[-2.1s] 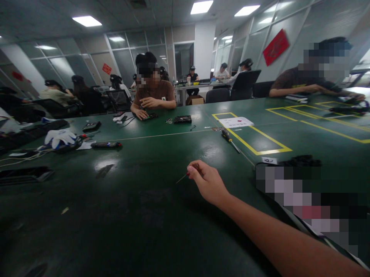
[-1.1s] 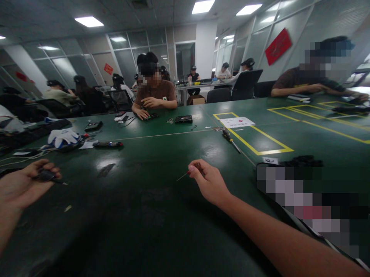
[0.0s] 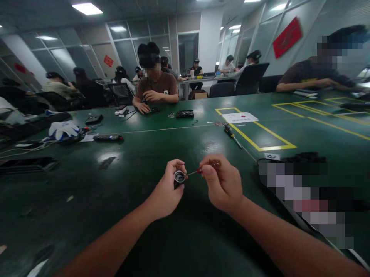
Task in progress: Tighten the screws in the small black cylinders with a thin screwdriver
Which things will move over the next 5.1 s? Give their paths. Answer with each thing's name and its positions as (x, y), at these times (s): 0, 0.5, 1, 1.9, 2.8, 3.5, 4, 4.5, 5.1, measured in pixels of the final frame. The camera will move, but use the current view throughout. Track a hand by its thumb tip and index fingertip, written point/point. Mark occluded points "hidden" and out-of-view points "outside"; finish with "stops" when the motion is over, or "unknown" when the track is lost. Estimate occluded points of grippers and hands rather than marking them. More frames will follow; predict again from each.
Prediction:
thin red-handled screwdriver: (200, 171) (193, 171) (194, 168) (195, 161) (192, 166) (192, 166) (192, 170) (196, 159) (196, 161)
small black cylinder with silver rim: (179, 178) (177, 177) (178, 174) (177, 172) stops
left hand: (183, 186)/(185, 166) (187, 182)/(183, 165) (185, 179)/(186, 166) (182, 176)/(182, 163) stops
right hand: (204, 164)/(200, 169) (194, 171)/(191, 171) (197, 166)/(193, 163) (200, 154)/(195, 158) (195, 166)/(191, 163) (196, 164)/(192, 162) (194, 165)/(188, 170) (202, 149)/(199, 155) (201, 154)/(198, 155)

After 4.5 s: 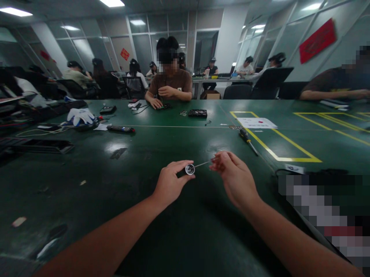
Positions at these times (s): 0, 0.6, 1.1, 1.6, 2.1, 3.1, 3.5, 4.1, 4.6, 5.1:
thin red-handled screwdriver: (212, 160) (212, 162) (209, 168) (211, 160) (213, 160) (209, 167) (211, 160) (211, 160) (208, 165) (214, 160)
right hand: (220, 151)/(215, 157) (220, 157)/(215, 157) (215, 162)/(208, 165) (219, 151)/(215, 157) (221, 153)/(215, 156) (218, 157)/(209, 165) (218, 152)/(214, 156) (219, 154)/(214, 156) (215, 155)/(209, 158) (220, 150)/(216, 158)

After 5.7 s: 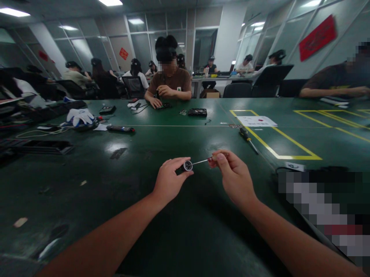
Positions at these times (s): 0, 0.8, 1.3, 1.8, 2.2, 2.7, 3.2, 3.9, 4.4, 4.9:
thin red-handled screwdriver: (210, 159) (215, 159) (210, 159) (206, 165) (209, 161) (210, 158) (204, 164) (204, 163) (199, 166) (200, 165)
small black cylinder with silver rim: (185, 167) (186, 166) (185, 166) (184, 167) (185, 168) (182, 164) (181, 163) stops
left hand: (190, 171)/(191, 158) (190, 171)/(192, 159) (190, 171)/(191, 158) (189, 170)/(190, 158) (190, 171)/(191, 159) (187, 167)/(188, 155) (186, 167)/(188, 155) (185, 167)/(187, 155) stops
right hand: (217, 153)/(211, 155) (218, 150)/(216, 157) (217, 152)/(213, 154) (213, 158)/(206, 160) (216, 152)/(212, 155) (220, 149)/(215, 153) (209, 164)/(204, 162) (208, 161)/(204, 160) (202, 169)/(198, 164) (205, 165)/(201, 162)

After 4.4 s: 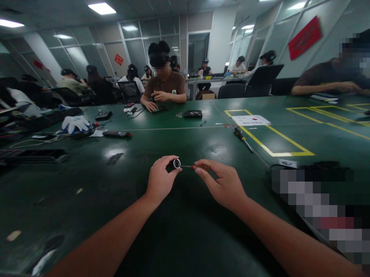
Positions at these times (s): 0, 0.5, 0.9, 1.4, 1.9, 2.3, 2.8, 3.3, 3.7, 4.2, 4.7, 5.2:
thin red-handled screwdriver: (194, 167) (195, 166) (196, 166) (200, 163) (200, 165) (198, 165) (198, 165) (199, 166) (194, 167) (198, 166) (200, 165) (203, 159)
left hand: (179, 168)/(179, 157) (179, 168)/(180, 157) (180, 170)/(181, 159) (180, 169)/(180, 158) (179, 168)/(180, 158) (180, 169)/(181, 158) (179, 168)/(181, 158) (180, 169)/(180, 158) (180, 170)/(182, 160) (180, 170)/(180, 159) (180, 169)/(181, 160) (183, 170)/(185, 165)
right hand: (197, 170)/(193, 165) (200, 166)/(196, 163) (201, 167)/(197, 163) (204, 162)/(201, 160) (205, 164)/(201, 162) (204, 165)/(199, 163) (204, 166)/(199, 163) (204, 165)/(201, 164) (198, 171)/(194, 168) (202, 169)/(199, 166) (202, 166)/(199, 165) (207, 161)/(204, 158)

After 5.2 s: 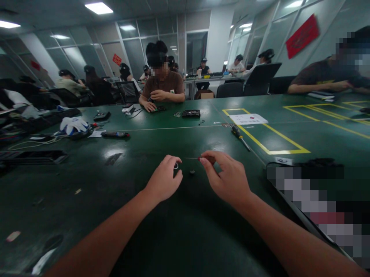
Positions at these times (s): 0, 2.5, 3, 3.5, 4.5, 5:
thin red-handled screwdriver: (199, 158) (195, 164) (195, 164) (198, 158) (200, 166) (196, 169)
small black cylinder with silver rim: hidden hidden hidden (70, 159) (178, 170) (178, 169)
right hand: (203, 160)/(200, 157) (197, 164)/(195, 162) (196, 164)/(194, 161) (200, 161)/(197, 155) (203, 162)/(200, 160) (198, 170)/(195, 166)

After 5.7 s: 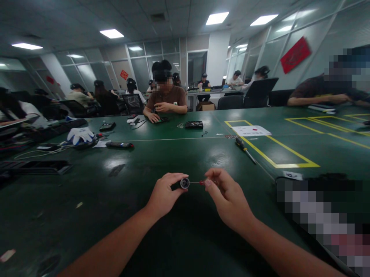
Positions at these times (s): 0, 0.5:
thin red-handled screwdriver: (202, 182) (210, 174)
right hand: (205, 179)/(202, 178) (216, 163)/(211, 169)

